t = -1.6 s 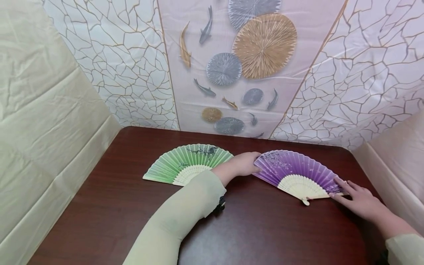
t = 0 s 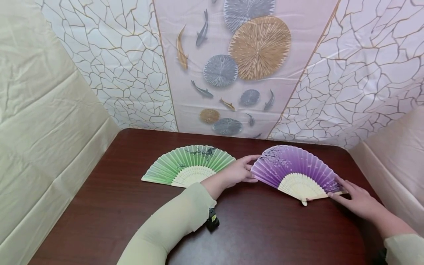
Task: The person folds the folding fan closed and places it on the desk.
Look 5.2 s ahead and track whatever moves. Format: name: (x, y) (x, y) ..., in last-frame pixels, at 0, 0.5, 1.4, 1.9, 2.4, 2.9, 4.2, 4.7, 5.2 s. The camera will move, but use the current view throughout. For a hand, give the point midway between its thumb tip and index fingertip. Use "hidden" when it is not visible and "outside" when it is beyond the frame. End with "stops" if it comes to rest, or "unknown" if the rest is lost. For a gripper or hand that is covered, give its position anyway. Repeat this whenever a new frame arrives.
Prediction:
purple folding fan: (298, 169) (299, 169) (301, 163) (300, 160) (299, 163) (295, 161) (290, 164) (288, 165) (285, 165)
left hand: (262, 166) (262, 166) (258, 163) (256, 162) (254, 162) (251, 158) (249, 154) stops
right hand: (336, 183) (337, 183) (355, 176) unknown

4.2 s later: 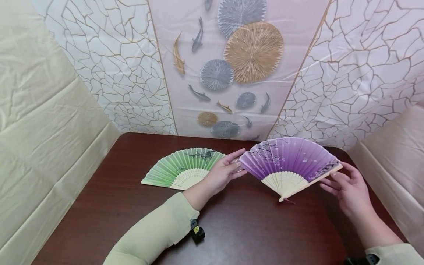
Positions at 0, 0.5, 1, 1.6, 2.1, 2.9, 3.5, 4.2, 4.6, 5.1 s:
purple folding fan: (288, 165) (285, 166) (282, 166) (281, 166) (280, 165) (275, 170) (273, 171) (272, 172) (271, 175) (270, 176)
left hand: (246, 156) (246, 155) (246, 154) (247, 152) (250, 153) (255, 153) (254, 152) (257, 151) (259, 153) (261, 153)
right hand: (337, 167) (330, 162) (324, 157) (320, 157) (317, 157) (307, 158) (302, 157) (298, 158) (294, 159) (291, 159)

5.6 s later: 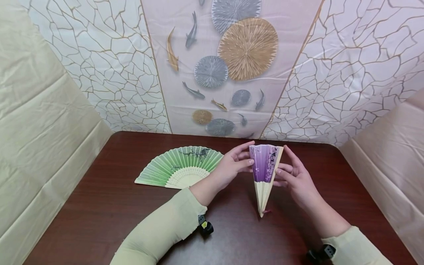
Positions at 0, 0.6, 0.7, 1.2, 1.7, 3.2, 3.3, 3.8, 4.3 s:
left hand: (258, 151) (261, 154) (261, 154) (263, 154) (264, 155) (264, 149) (264, 148) (265, 148) (269, 159)
right hand: (283, 157) (279, 159) (278, 159) (274, 160) (270, 164) (269, 175) (269, 177) (271, 178) (276, 179)

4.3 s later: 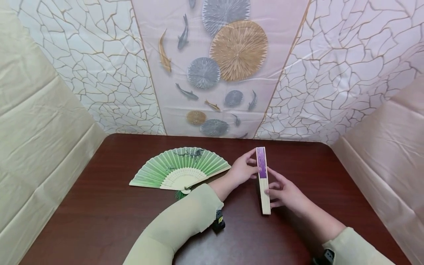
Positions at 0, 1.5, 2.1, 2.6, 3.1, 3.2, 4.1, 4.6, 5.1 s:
purple folding fan: (264, 179) (265, 184) (265, 184) (265, 184) (259, 165) stops
left hand: (263, 158) (261, 167) (261, 167) (260, 164) (254, 160) (253, 160) (210, 155) (188, 162) (172, 166)
right hand: (269, 178) (270, 182) (270, 183) (271, 180) (267, 171) (266, 170) (235, 162) (227, 165) (223, 164)

